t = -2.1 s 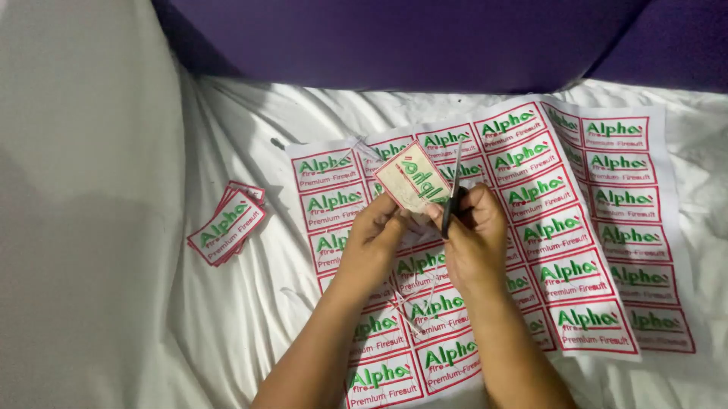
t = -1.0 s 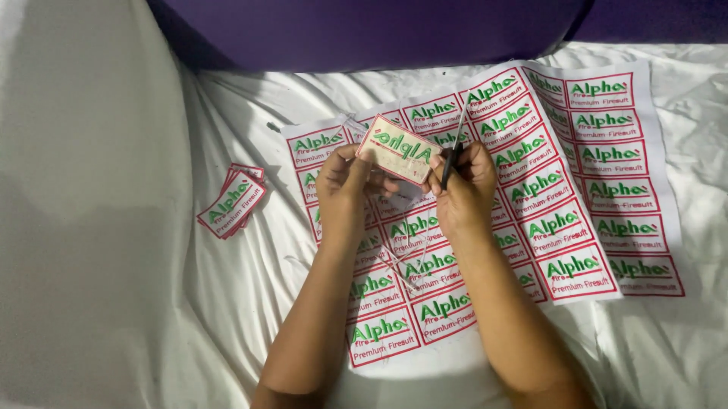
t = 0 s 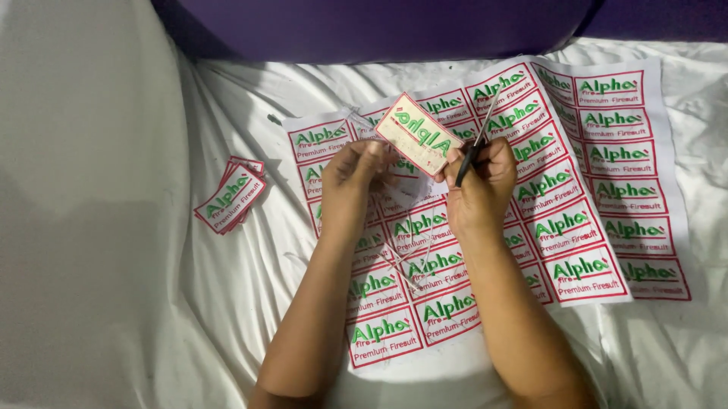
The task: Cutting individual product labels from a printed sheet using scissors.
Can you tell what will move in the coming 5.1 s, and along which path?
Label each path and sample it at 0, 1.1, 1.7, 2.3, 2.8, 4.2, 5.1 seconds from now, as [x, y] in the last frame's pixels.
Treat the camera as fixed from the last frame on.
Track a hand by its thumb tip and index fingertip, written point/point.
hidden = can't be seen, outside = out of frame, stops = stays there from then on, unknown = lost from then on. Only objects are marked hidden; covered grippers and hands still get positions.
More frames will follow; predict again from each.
black-handled scissors: [473, 149] [431, 152] [393, 179] [395, 176] [395, 175] [454, 153] [477, 144]
trimmed Alpha label: [419, 134] [384, 130] [364, 130] [366, 128] [368, 128] [404, 163] [410, 148]
left hand: [376, 144]/[384, 152] [361, 142]/[367, 144] [345, 136]/[352, 138] [347, 141]/[354, 143] [349, 142]/[355, 145] [393, 165]/[384, 165] [377, 151]/[384, 151]
right hand: [448, 148]/[473, 160] [413, 158]/[439, 163] [395, 189]/[394, 199] [400, 186]/[405, 202] [402, 184]/[405, 202] [420, 162]/[441, 154] [443, 146]/[465, 150]

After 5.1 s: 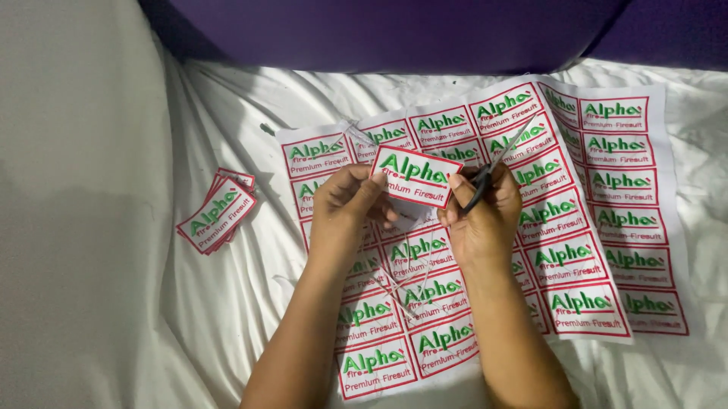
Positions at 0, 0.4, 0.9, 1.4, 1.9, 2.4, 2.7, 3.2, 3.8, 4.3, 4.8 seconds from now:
black-handled scissors: [487, 176] [498, 171] [498, 185] [468, 188] [466, 187] [476, 195] [468, 197] [443, 206] [499, 204] [467, 181] [495, 205]
trimmed Alpha label: [415, 176] [413, 174] [430, 189] [404, 169] [411, 160] [417, 175] [431, 183] [308, 144] [224, 210] [218, 213] [218, 213]
Alpha label with white fabric margin: [414, 200] [414, 200] [414, 200] [414, 200] [414, 200] [414, 200] [414, 200] [414, 200] [414, 200] [414, 200] [427, 211]
left hand: [380, 178]/[386, 177] [371, 178]/[390, 167] [414, 215]/[410, 174] [404, 197]/[398, 198] [323, 166]/[349, 177] [397, 200]/[393, 196] [372, 220]/[398, 197] [291, 194]/[234, 148] [210, 256]/[181, 230] outside [418, 215]/[410, 201]
right hand: [450, 175]/[473, 181] [463, 169]/[480, 172] [457, 181]/[484, 181] [431, 190]/[455, 190] [432, 191]/[459, 196] [452, 192]/[450, 182] [432, 192]/[461, 193] [415, 206]/[432, 202] [474, 187]/[493, 199] [455, 197]/[480, 202] [461, 207]/[491, 219]

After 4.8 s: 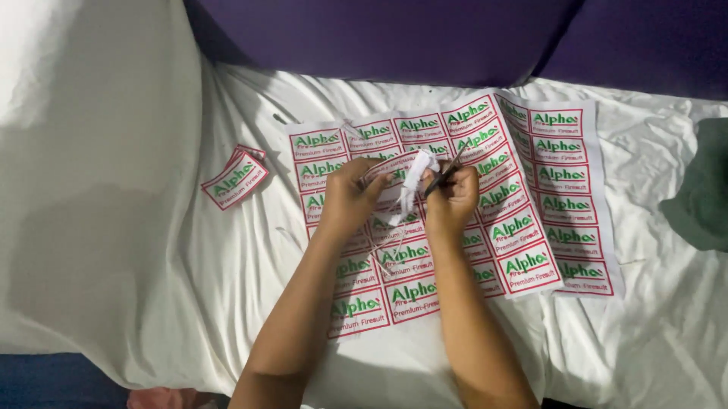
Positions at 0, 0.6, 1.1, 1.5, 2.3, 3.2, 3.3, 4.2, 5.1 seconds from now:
black-handled scissors: [447, 172] [435, 158] [432, 142] [394, 158] [441, 144] [442, 146] [444, 147] [472, 142] [432, 147]
Alpha label with white fabric margin: [398, 177] [353, 139] [366, 129] [393, 139] [390, 163] [393, 138] [398, 133] [386, 150] [376, 135]
left hand: [389, 176]/[384, 166] [352, 154]/[346, 137] [352, 123]/[354, 127] [382, 132]/[378, 127] [391, 156]/[394, 150] [389, 144]/[374, 110] [398, 154]/[396, 138] [391, 155]/[386, 144] [396, 146]/[383, 136]
right hand: [423, 174]/[444, 182] [408, 157]/[431, 156] [406, 142]/[426, 144] [388, 168]/[407, 165] [417, 143]/[445, 149] [419, 145]/[442, 152] [422, 147]/[444, 152] [450, 136]/[461, 145] [405, 151]/[424, 153]

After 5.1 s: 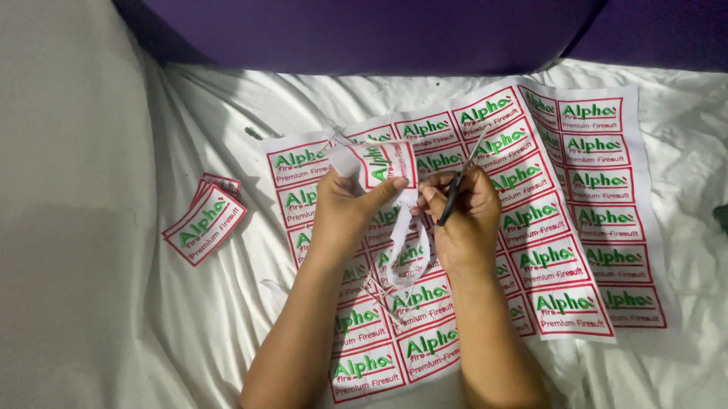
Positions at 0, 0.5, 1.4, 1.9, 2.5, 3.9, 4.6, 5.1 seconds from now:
black-handled scissors: [457, 182] [444, 181] [437, 185] [426, 184] [486, 176] [385, 206] stops
Alpha label with white fabric margin: [381, 167] [397, 173] [382, 160] [340, 136] [414, 176] [308, 154] stops
left hand: [408, 180]/[390, 165] [406, 181]/[394, 163] [396, 170]/[379, 156] [369, 157]/[348, 144] [409, 209]/[409, 166] [339, 151]/[357, 173] [339, 156]/[360, 175] [345, 155]/[365, 175]
right hand: [421, 188]/[446, 189] [416, 187]/[440, 188] [407, 192]/[431, 195] [397, 197]/[420, 196] [453, 172]/[477, 173] [377, 221]/[378, 226] [374, 223]/[378, 225] [379, 226]/[386, 233]

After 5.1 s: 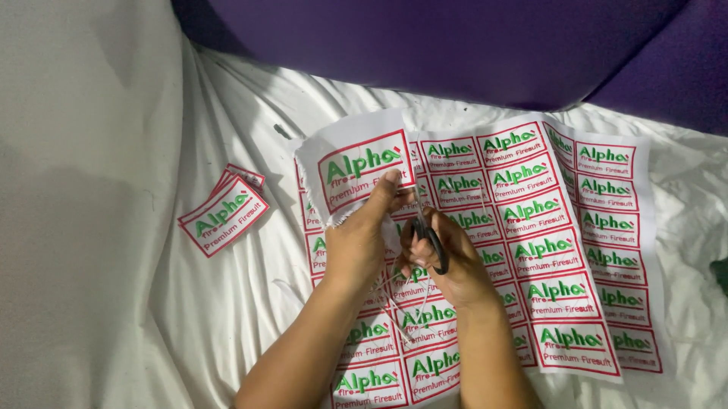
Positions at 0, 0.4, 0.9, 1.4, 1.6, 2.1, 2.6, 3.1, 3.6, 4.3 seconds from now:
Alpha label with white fabric margin: [362, 168] [360, 169] [363, 170] [362, 169] [357, 170] [357, 173] [355, 174] [353, 172] [359, 175] [348, 178]
left hand: [402, 171]/[409, 191] [405, 170]/[412, 190] [409, 171]/[413, 194] [416, 174]/[413, 191] [417, 177]/[414, 202] [410, 181]/[408, 204] [409, 179]/[407, 204] [410, 178]/[405, 205] [408, 182]/[403, 211] [400, 181]/[395, 214]
right hand: [417, 243]/[417, 251] [414, 238]/[419, 249] [415, 239]/[426, 252] [413, 245]/[418, 251] [410, 246]/[413, 251] [408, 247]/[409, 251] [406, 250]/[410, 255] [402, 246]/[415, 260] [407, 245]/[418, 259] [394, 248]/[408, 256]

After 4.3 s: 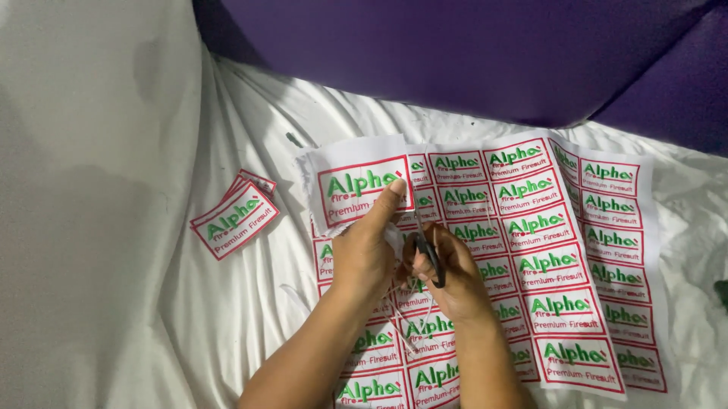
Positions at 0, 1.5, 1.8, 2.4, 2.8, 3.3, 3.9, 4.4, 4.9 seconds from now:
black-handled scissors: [421, 234] [430, 230] [427, 231] [429, 231] [428, 231] [432, 231] [439, 234] [436, 233] [432, 230]
Alpha label with white fabric margin: [362, 187] [373, 196] [370, 195] [373, 196] [372, 197] [379, 199] [387, 204] [386, 203] [374, 198]
left hand: [413, 191]/[405, 224] [413, 197]/[404, 236] [422, 187]/[410, 233] [419, 196]/[410, 236] [420, 196]/[411, 236] [420, 203]/[407, 240] [434, 207]/[420, 245] [429, 207]/[422, 245] [426, 197]/[417, 238]
right hand: [404, 257]/[417, 265] [424, 255]/[412, 232] [414, 254]/[408, 240] [415, 250]/[426, 259] [416, 253]/[428, 260] [421, 251]/[429, 261] [430, 251]/[429, 252] [423, 248]/[427, 250] [425, 246]/[427, 255]

